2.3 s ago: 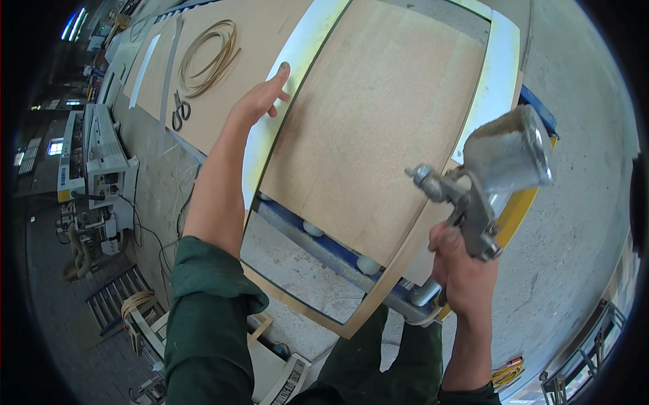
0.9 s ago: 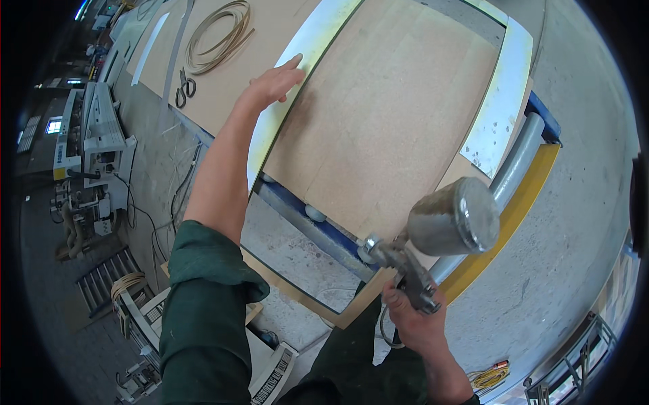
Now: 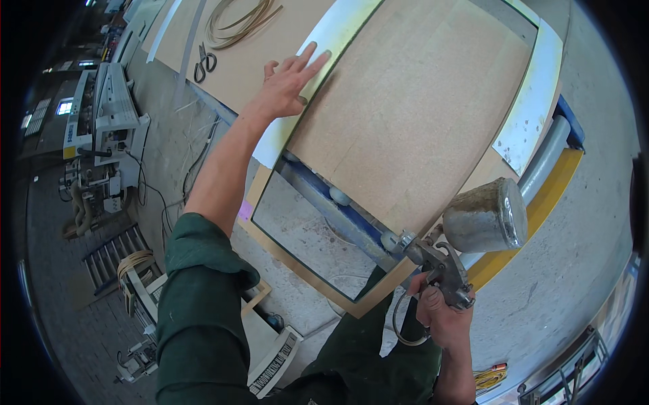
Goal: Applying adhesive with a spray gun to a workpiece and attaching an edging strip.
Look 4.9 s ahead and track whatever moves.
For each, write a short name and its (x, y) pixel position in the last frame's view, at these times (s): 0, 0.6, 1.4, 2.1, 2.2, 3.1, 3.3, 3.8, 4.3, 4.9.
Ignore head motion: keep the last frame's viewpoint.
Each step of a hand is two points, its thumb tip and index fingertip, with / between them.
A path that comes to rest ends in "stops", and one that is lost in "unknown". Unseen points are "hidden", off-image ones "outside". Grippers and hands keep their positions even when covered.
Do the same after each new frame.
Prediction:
metal spray gun with cup: (456, 243) (442, 243) (443, 239) (448, 239) (458, 233) (441, 229) (423, 253) (466, 229) (450, 239) (562, 121)
left hand: (292, 97)/(328, 57) (295, 110)/(303, 99) (297, 122)/(307, 108) (284, 112)/(299, 105) (282, 114)/(300, 105) (288, 119)/(302, 100) (287, 119)/(302, 100) (288, 118)/(302, 100) (287, 118)/(302, 100) (284, 123)/(298, 104)
right hand: (428, 287)/(419, 286) (415, 285)/(410, 285) (414, 285)/(408, 281) (420, 283)/(413, 277) (427, 277)/(419, 271) (404, 274)/(409, 267) (387, 299)/(392, 293) (427, 279)/(428, 267) (409, 295)/(413, 280) (539, 132)/(516, 153)

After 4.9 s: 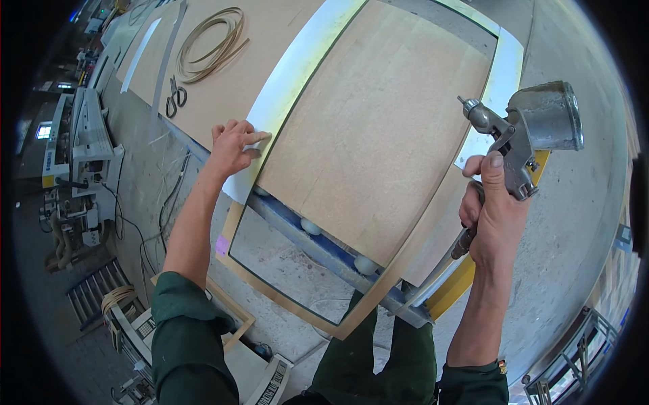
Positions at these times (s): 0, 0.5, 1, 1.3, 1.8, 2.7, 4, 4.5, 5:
metal spray gun with cup: (519, 134) (458, 219) (402, 264) (389, 276) (499, 251) (477, 271) (474, 224) (468, 213) (478, 210)
long white strip with yellowed edge: (294, 69) (287, 78) (285, 89) (285, 86) (283, 89) (291, 81) (287, 82) (265, 90) (267, 126)
left hand: (253, 158)/(266, 138) (254, 154)/(267, 136) (254, 153)/(268, 135) (254, 153)/(270, 136) (254, 152)/(269, 134) (247, 153)/(237, 150) (230, 142)/(228, 141) (207, 141)/(207, 139) (205, 210)/(204, 200)
right hand: (495, 149)/(474, 170) (424, 264)/(415, 271) (369, 315)/(375, 307) (357, 332)/(365, 298) (471, 283)/(451, 275) (449, 306)/(444, 295) (444, 243)/(443, 234) (437, 233)/(439, 229) (448, 228)/(451, 219)

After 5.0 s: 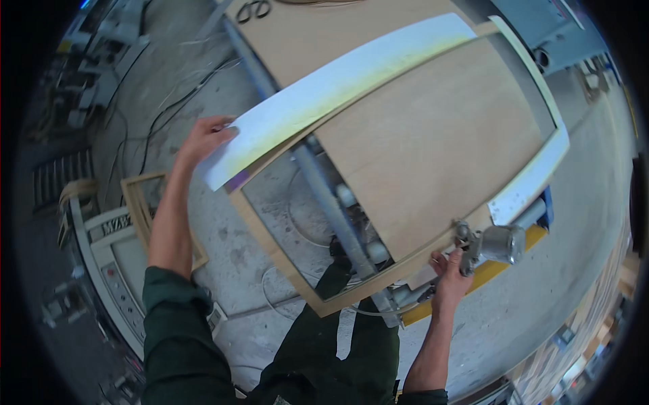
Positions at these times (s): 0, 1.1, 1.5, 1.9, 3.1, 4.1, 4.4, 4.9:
metal spray gun with cup: (485, 247) (488, 244) (483, 244) (481, 242) (497, 282) (471, 242) (468, 237) (460, 237)
long white strip with yellowed edge: (335, 83) (323, 87) (323, 87) (323, 87) (323, 87) (341, 73) (337, 68) (363, 57)
left hand: (234, 132)/(234, 122) (263, 241)/(245, 229) (349, 304)/(345, 287) (346, 302)/(345, 293) (316, 211)/(307, 202) (369, 88)/(355, 46) (364, 83)/(350, 43) (350, 88)/(343, 43)
right hand: (458, 250)/(458, 244) (464, 246)/(465, 239) (463, 245)/(462, 238) (461, 246)/(458, 237) (476, 292)/(471, 278) (445, 249)/(442, 246) (443, 245)/(438, 244) (433, 245)/(448, 236)

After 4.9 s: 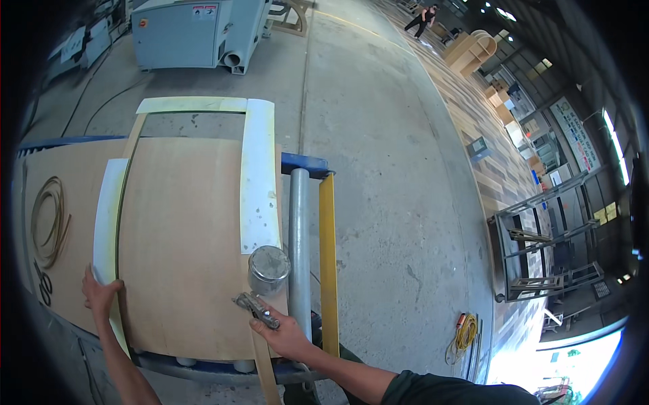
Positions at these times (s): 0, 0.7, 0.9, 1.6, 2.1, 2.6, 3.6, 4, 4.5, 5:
metal spray gun with cup: (264, 289) (267, 286) (264, 286) (266, 281) (266, 278) (267, 281) (283, 288) (365, 281) (392, 268) (393, 244)
long white strip with yellowed edge: (104, 253) (106, 283) (105, 287) (114, 287) (115, 293) (116, 298) (103, 277) (111, 308) stops
short wide white strip with dark spots: (260, 174) (260, 174) (260, 174) (260, 174) (260, 174) (260, 174) (260, 174) (260, 174) (245, 176) outside
left hand: (116, 289)/(86, 264) (120, 286)/(85, 262) (119, 286)/(84, 263) (141, 400)/(119, 394) (144, 399)/(126, 390) (142, 400)/(120, 388) (136, 401)/(132, 399) (230, 295)/(235, 305) (256, 234)/(258, 243) outside
right hand: (251, 323)/(258, 298) (256, 317)/(261, 316) (257, 315)/(263, 315) (260, 304)/(262, 300) (259, 301)/(261, 295) (259, 302)/(261, 293) (276, 325)/(274, 322) (357, 310)/(346, 305) (389, 289)/(378, 285) (387, 264)/(378, 257)

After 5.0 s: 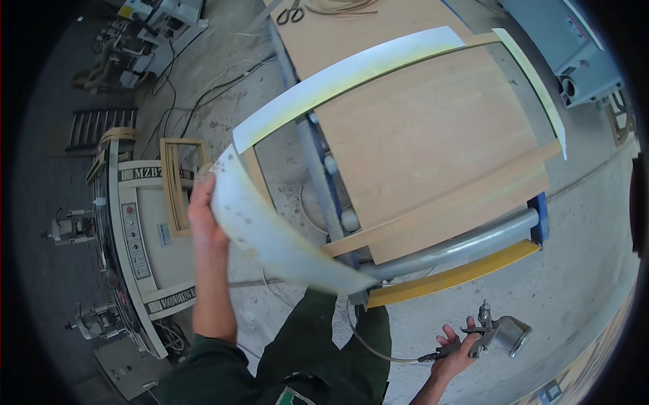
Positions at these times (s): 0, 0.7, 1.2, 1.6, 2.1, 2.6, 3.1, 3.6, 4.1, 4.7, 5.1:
metal spray gun with cup: (495, 333) (439, 287) (423, 272) (390, 258) (344, 237) (327, 230) (305, 224) (321, 229) (392, 253) stops
short wide white strip with dark spots: (269, 238) (258, 211) (248, 200) (233, 231) (264, 213) stops
left hand: (212, 177)/(217, 162) (227, 144)/(228, 148) (234, 156)/(231, 161) (217, 169)/(219, 175) (230, 143)/(229, 149) (233, 148)/(226, 153) (238, 161)/(232, 168) (265, 216)/(262, 221) stops
right hand: (479, 333)/(480, 323) (416, 290)/(428, 281) (396, 280)/(408, 269) (366, 273)/(372, 263) (316, 257)/(324, 247) (304, 250)/(311, 242) (285, 246)/(290, 241) (301, 254)/(304, 247) (372, 271)/(375, 260) (373, 277)/(373, 269) (370, 276)/(374, 268)

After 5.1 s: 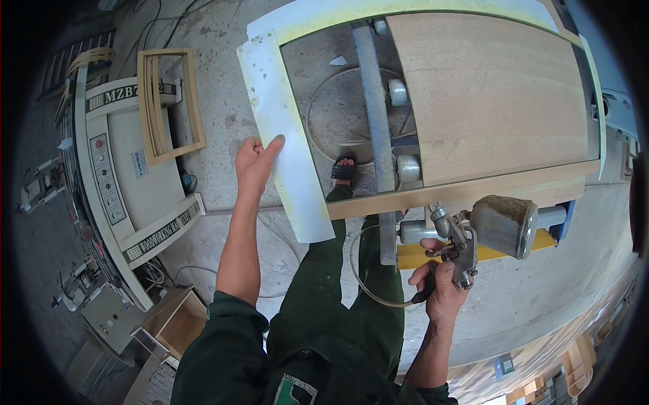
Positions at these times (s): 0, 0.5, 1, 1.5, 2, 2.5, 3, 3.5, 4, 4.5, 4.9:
metal spray gun with cup: (477, 238) (474, 237) (475, 236) (458, 204) (516, 193) (469, 193) (502, 209) (451, 194) (430, 184) (506, 218) (501, 223)
right hand: (452, 260)/(440, 242) (446, 262)/(435, 239) (439, 262)/(431, 245) (392, 240)/(417, 198) (478, 203)/(455, 200) (415, 219)/(422, 199) (462, 232)/(447, 225) (403, 225)/(400, 219) (368, 229)/(387, 193) (472, 245)/(451, 233) (465, 244)/(446, 236)

